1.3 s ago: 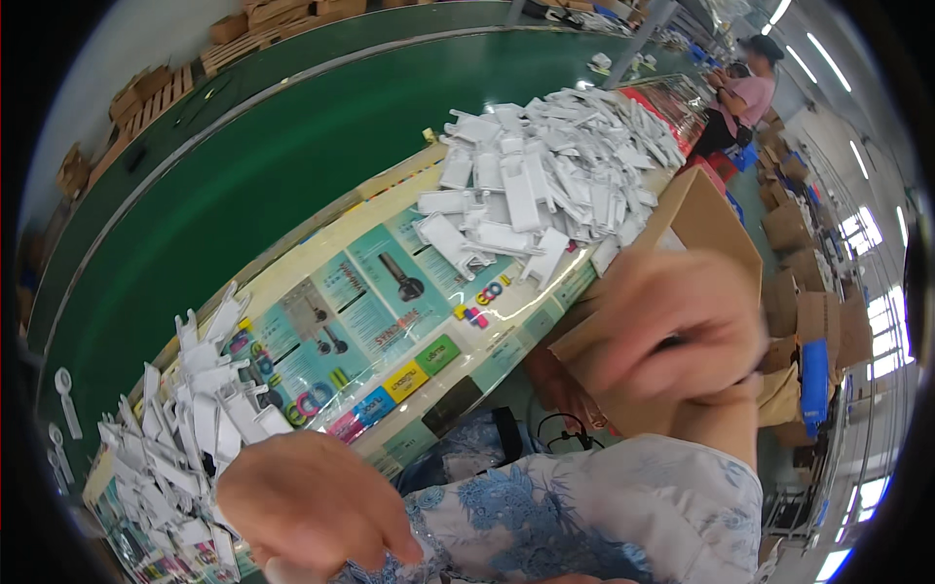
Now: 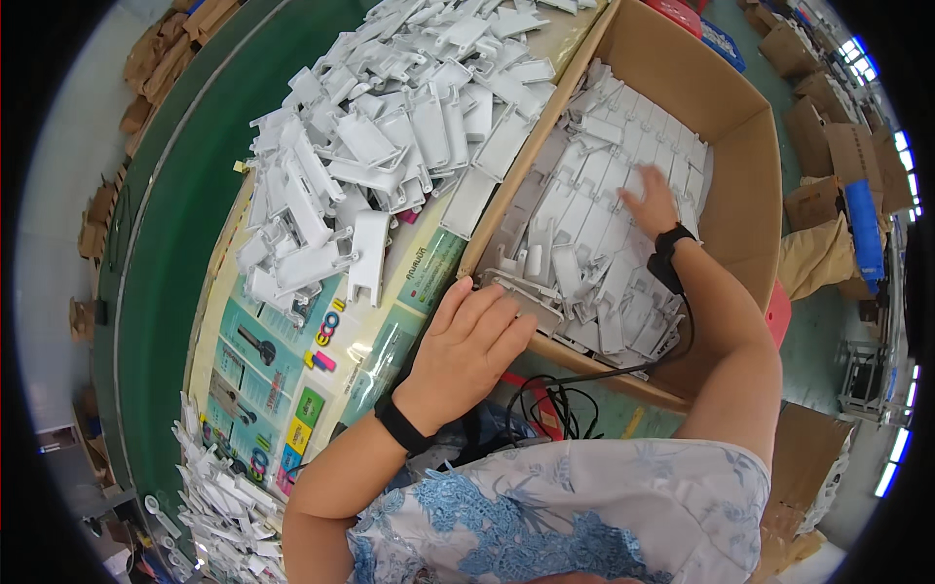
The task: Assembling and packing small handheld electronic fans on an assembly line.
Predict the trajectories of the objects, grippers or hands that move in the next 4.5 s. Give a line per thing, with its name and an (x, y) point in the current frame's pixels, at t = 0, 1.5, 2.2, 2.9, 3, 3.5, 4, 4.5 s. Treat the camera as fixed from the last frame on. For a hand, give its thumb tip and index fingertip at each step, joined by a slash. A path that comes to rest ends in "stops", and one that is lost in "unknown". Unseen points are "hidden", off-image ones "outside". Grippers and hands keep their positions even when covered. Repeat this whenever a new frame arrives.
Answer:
bunch of white plastic handle covers: hidden hidden hidden (606, 212) (618, 195) (330, 210) (252, 409) (253, 402)
left hand: (503, 345)/(530, 321) (509, 352)/(523, 327) (536, 328)/(532, 312) (520, 352)/(533, 323) (518, 352)/(534, 323) (509, 349)/(520, 322) (525, 355)/(528, 330) (513, 359)/(517, 336)
right hand: (621, 198)/(643, 173) (323, 329)/(320, 322) (407, 261)/(406, 254) (606, 218)/(599, 209) (633, 198)/(622, 187) (306, 189)/(304, 162) (249, 421)/(241, 377) (222, 404)/(195, 336)

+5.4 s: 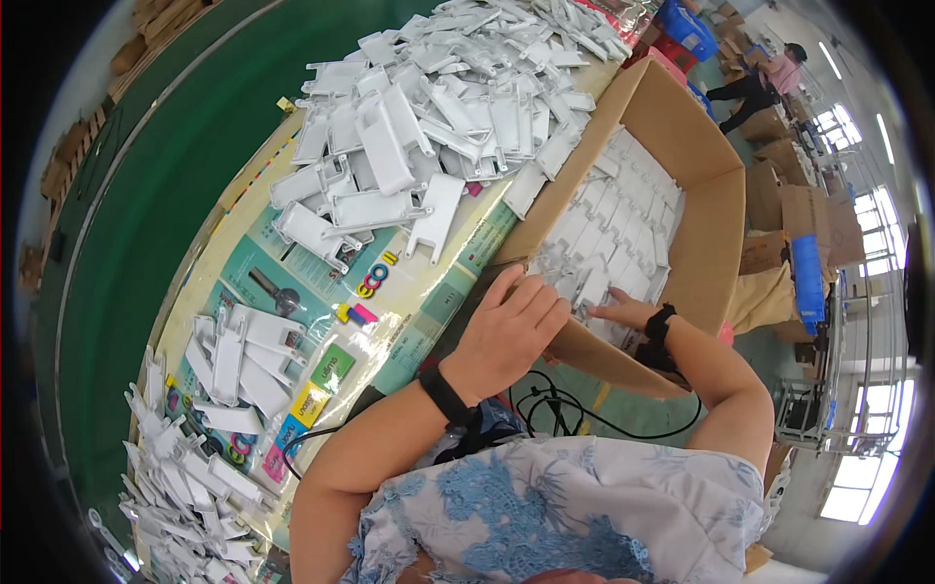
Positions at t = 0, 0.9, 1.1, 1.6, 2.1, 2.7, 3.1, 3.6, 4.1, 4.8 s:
bunch of white plastic handle covers: hidden (572, 268) (590, 275) (664, 237) (695, 158) (603, 192) (751, 271) (691, 263) (307, 286) (263, 286)
left hand: (545, 324)/(562, 307) (552, 327)/(569, 304) (558, 327)/(575, 303) (574, 304)/(574, 294) (576, 291)/(576, 284) (576, 297)/(588, 275) (565, 307)/(578, 290) (580, 299)/(587, 288) (577, 297)/(577, 290) (558, 308)/(565, 294)
right hand: (590, 309)/(616, 293) (572, 314)/(585, 274) (591, 308)/(597, 272) (665, 240)/(671, 204) (731, 135)/(723, 118) (650, 148)/(623, 83) (806, 277)/(780, 237) (775, 217)/(737, 159) (268, 242)/(271, 219) (370, 105)/(358, 104)

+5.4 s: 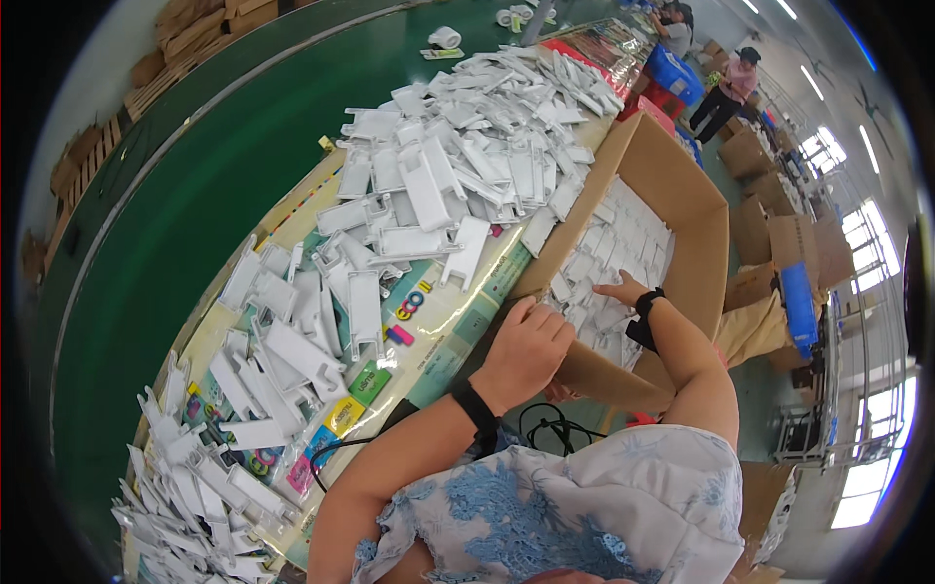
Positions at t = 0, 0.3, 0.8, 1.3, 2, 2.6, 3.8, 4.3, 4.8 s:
bunch of white plastic handle covers: hidden hidden hidden hidden hidden (665, 194) (240, 404) stops
left hand: (557, 353)/(565, 337) (552, 353)/(566, 330) (552, 354)/(569, 328) (558, 352)/(576, 326) (557, 349)/(574, 323) (571, 338)/(574, 321) (582, 330)/(579, 327) (564, 339)/(573, 325) (563, 340)/(574, 324)
right hand: (592, 291)/(618, 277) (545, 267)/(575, 264) (543, 241)/(537, 261) (534, 242)/(554, 226) (547, 247)/(566, 227) (678, 200)/(680, 157) (489, 76)/(455, 78) (580, 330)/(583, 288) (562, 349)/(563, 307)

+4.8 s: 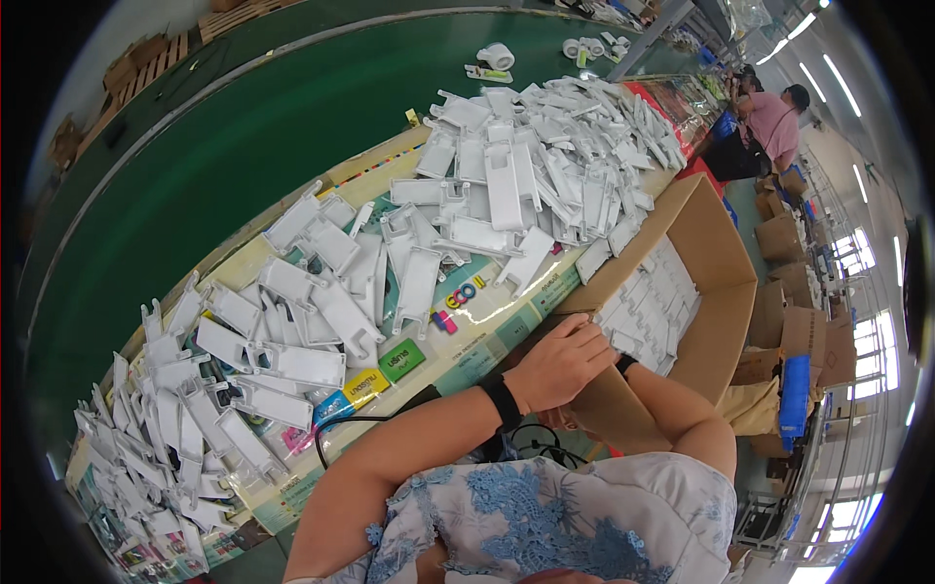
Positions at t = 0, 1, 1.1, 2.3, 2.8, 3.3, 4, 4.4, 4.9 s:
small bunch of white plastic covers: hidden (623, 319) (630, 310) (329, 230) (322, 228) hidden hidden hidden hidden
white handheld fan with green battery: (492, 61) (492, 61) (492, 61) (492, 61) (492, 61) (454, 83) (265, 87) (108, 359) (170, 379)
left hand: (595, 368)/(609, 356) (600, 363)/(611, 352) (598, 362)/(608, 350) (425, 378)/(442, 349) (403, 369)/(425, 342) (406, 364)/(423, 337) (261, 309)/(264, 275) (126, 343)/(140, 277) (106, 343)/(121, 315)
right hand: (577, 379)/(588, 340) (621, 337)/(625, 310) (627, 325)/(634, 303) (347, 247)/(330, 186) (360, 202)/(342, 155) (440, 91)/(442, 78) (308, 29)/(299, 27) (198, 373)/(172, 398) (240, 346)/(202, 257)

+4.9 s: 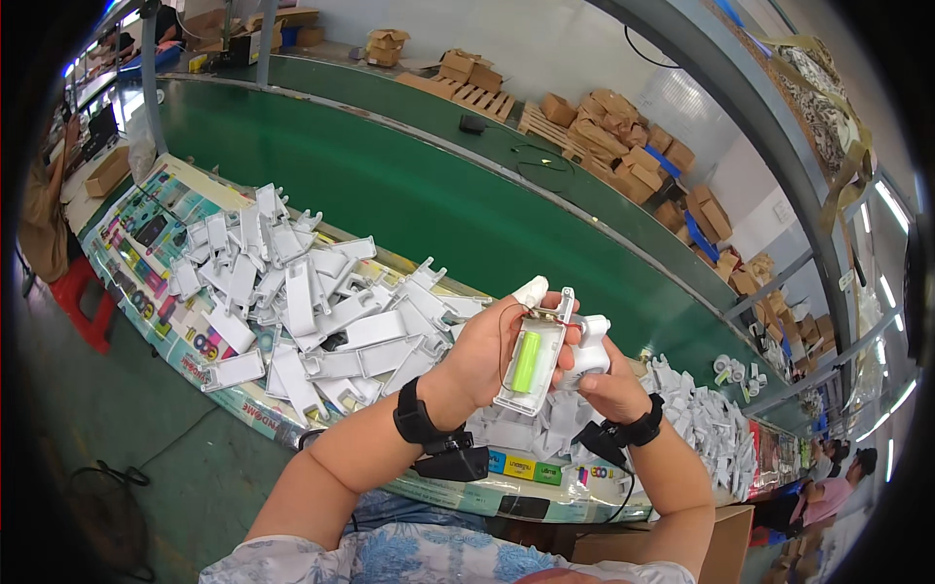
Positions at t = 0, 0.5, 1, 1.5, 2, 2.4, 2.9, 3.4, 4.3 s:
white handheld fan with green battery: (552, 355) (597, 365) (594, 379) (602, 384) (550, 317) (537, 307) (523, 297) (526, 300) (517, 290)
white plastic handle cover: hidden hidden hidden hidden (590, 444) (590, 444) (590, 444) (597, 435) (580, 328)
left hand: (527, 285)/(566, 300) (562, 370)/(573, 373) (554, 392)/(553, 372) (564, 408)/(563, 383) (548, 312)/(559, 314) (536, 304)/(547, 297) (521, 294)/(535, 287) (523, 298)/(537, 291) (515, 290)/(529, 276)
right hand: (584, 386)/(566, 321) (637, 352)/(631, 333) (625, 399)/(619, 346) (618, 405)/(609, 339) (608, 435)/(582, 428) (602, 438)/(576, 433) (602, 431)/(580, 421) (611, 417)/(600, 409) (561, 348)/(577, 308)

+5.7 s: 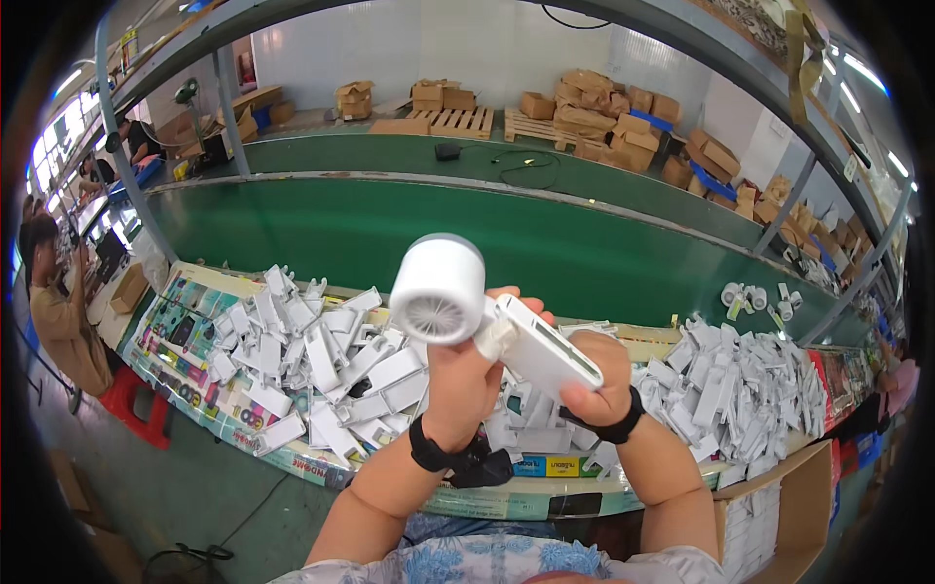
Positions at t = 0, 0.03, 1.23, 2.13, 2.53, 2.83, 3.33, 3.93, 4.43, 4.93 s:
white handheld fan with green battery: (485, 318) (489, 313) hidden (366, 237) stops
white plastic handle cover: (544, 355) (542, 348) hidden (356, 250) stops
white handheld fan with green battery: (732, 298) (732, 298) (732, 298) (719, 298) (725, 264) (676, 227) (525, 399) (539, 385) (541, 393) (541, 407)
left hand: (504, 324)/(504, 287) (508, 321)/(509, 286) (460, 238)/(460, 212) (414, 387)/(430, 386) (455, 389)/(469, 388) (555, 299)/(572, 299) (538, 318)/(559, 319) (526, 353)/(550, 349) (538, 415)/(548, 405) (540, 438)/(542, 409)
right hand: (552, 384)/(567, 378) (551, 384)/(563, 378) (656, 398)/(650, 381) (726, 315)/(726, 311) (742, 243)/(738, 237) (730, 218)/(710, 211) (561, 414)/(538, 384) (620, 377)/(617, 343) (626, 376)/(591, 358) (590, 428)/(554, 378)

